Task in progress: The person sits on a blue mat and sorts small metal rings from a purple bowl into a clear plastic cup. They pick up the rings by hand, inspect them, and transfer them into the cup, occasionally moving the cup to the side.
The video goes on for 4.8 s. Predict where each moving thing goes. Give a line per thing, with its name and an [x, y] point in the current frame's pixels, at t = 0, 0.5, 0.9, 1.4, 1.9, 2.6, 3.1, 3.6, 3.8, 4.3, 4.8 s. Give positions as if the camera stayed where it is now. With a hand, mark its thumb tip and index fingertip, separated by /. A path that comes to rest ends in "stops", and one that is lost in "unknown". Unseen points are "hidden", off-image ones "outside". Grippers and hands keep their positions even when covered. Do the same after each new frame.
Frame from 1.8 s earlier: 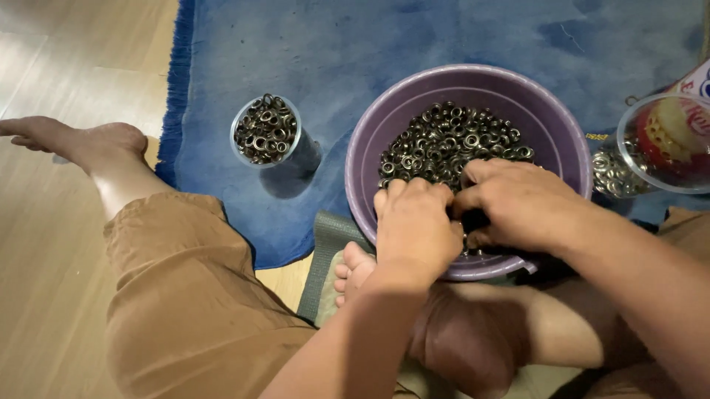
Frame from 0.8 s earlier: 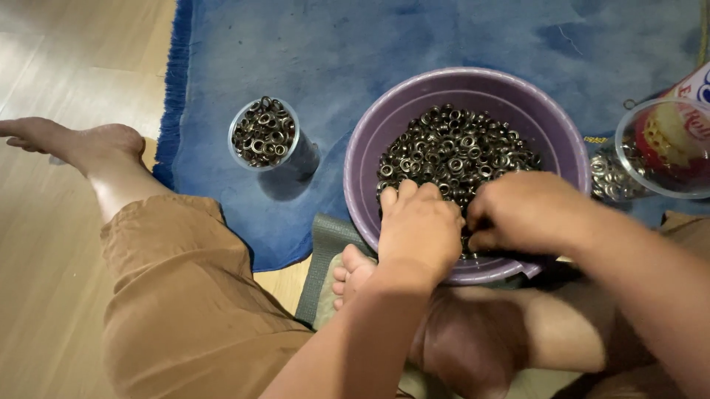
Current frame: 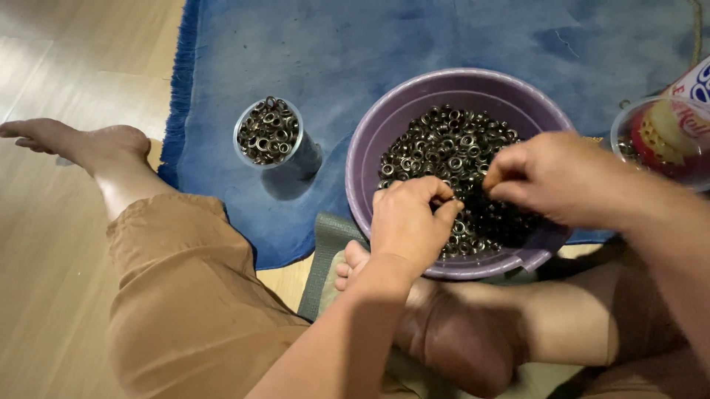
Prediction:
small metal ring: hidden hidden hidden hidden hidden [489, 196] [626, 142] [625, 148] hidden hidden hidden
left hand: [459, 204]/[450, 203] [453, 226]/[455, 228] [458, 210]/[468, 217] [470, 205]/[475, 214] [477, 216]/[481, 227] [484, 202]/[486, 198] [484, 224]/[500, 212] [488, 241]/[503, 239] [487, 244]/[496, 242] [472, 224]/[475, 203] [453, 212]/[428, 168]
right hand: [499, 194]/[489, 193] [661, 134]/[643, 121] [556, 159]/[550, 156] [538, 178]/[531, 178] [533, 189]/[519, 187] [499, 197]/[489, 203] [627, 140]/[633, 133] [628, 155]/[635, 147] [633, 161]/[625, 157] [630, 130]/[628, 120] [485, 205]/[481, 158]

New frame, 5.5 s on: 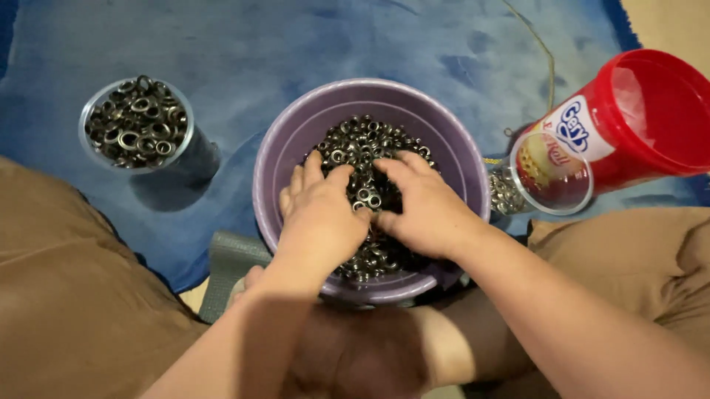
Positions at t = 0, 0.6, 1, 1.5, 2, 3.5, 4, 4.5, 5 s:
left hand: [364, 212]/[349, 174] [359, 198]/[347, 178] [351, 189]/[344, 179] [360, 195]/[344, 163] [367, 197]/[374, 188] [359, 137]/[334, 148] [374, 176]/[367, 179] [374, 201]/[364, 195] [375, 202]/[376, 194]
right hand: [378, 218]/[376, 166] [391, 222]/[376, 193] [400, 212]/[387, 197] [376, 209]/[367, 169] [395, 202]/[383, 197] [362, 143]/[371, 136] [385, 189]/[375, 177] [398, 184]/[383, 169] [385, 204]/[377, 194]

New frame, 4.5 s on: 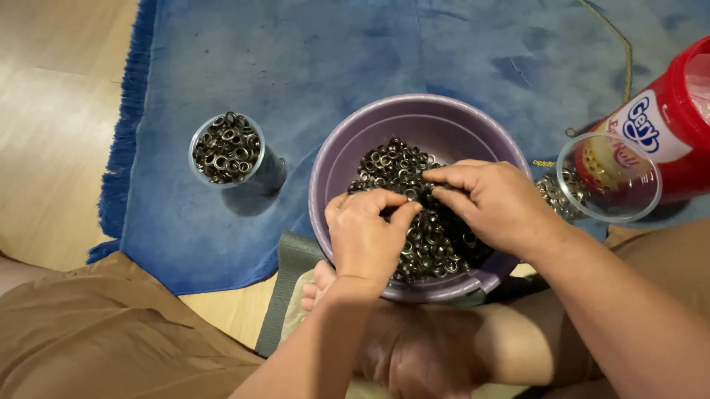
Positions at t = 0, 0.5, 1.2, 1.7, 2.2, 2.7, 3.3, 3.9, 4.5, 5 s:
small metal ring: hidden hidden hidden hidden hidden [453, 169] [570, 147] hidden hidden hidden
small metal ring: hidden hidden hidden hidden hidden hidden hidden [484, 182] [565, 152] hidden
left hand: [416, 206]/[406, 201] [416, 206]/[417, 199] [421, 214]/[414, 205] [383, 172]/[387, 170] [386, 159]/[387, 163] [384, 173]/[381, 161] [371, 167]/[380, 165] [477, 183]/[483, 179] [460, 171]/[464, 163] [402, 185]/[391, 176]
right hand: [437, 189]/[423, 176] [425, 208]/[418, 199] [433, 217]/[430, 211] [434, 215]/[432, 208] [436, 204]/[430, 192] [464, 170]/[459, 175] [587, 151]/[583, 148] [508, 178]/[502, 168] [581, 156]/[571, 154] [479, 165]/[469, 156]

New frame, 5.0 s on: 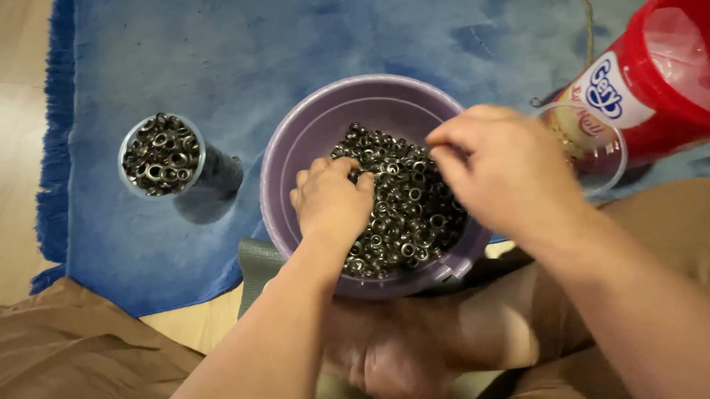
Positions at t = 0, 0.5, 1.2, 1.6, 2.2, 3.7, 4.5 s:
clear plastic cup with a few rings: [579, 151] [579, 151] [579, 151] [579, 151] [522, 169] [450, 67] [450, 67]
purple plastic bowl of rings: [376, 186] [376, 186] [339, 183] stops
left hand: [367, 175]/[355, 166] [365, 176]/[334, 164] [338, 180]/[301, 178] [372, 171]/[338, 164] [361, 185]/[334, 176] [336, 174]/[334, 165] [327, 177]/[328, 171]
right hand: [440, 149]/[429, 140] [388, 164]/[378, 154] [378, 150]/[370, 140] [458, 135]/[450, 104] [496, 134]/[495, 84] [350, 172]/[351, 163] [358, 136]/[352, 134]

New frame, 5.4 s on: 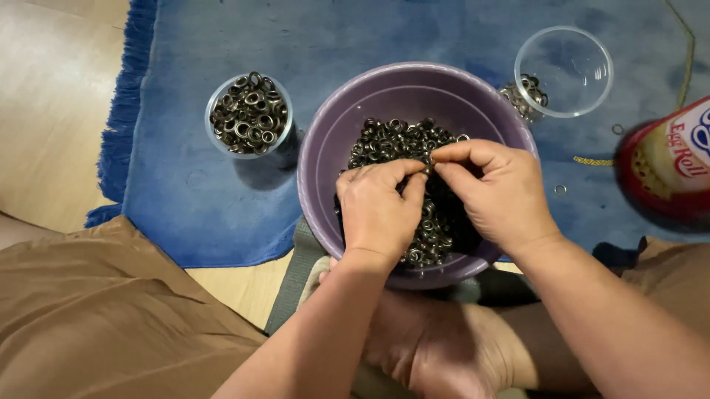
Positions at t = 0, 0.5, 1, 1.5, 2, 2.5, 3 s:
small metal ring: [429, 165] [545, 90] hidden hidden hidden hidden hidden
left hand: [420, 175]/[421, 167] [411, 173]/[409, 168] [404, 169]/[406, 167] [407, 180]/[384, 170] [381, 176]/[389, 163] [407, 185]/[405, 182] [406, 187]/[401, 181]
right hand: [442, 165]/[434, 150] [555, 91]/[552, 80] [557, 85]/[546, 76] [411, 137]/[404, 127] [397, 183]/[391, 184] [419, 165]/[418, 164] [386, 126]/[398, 125]

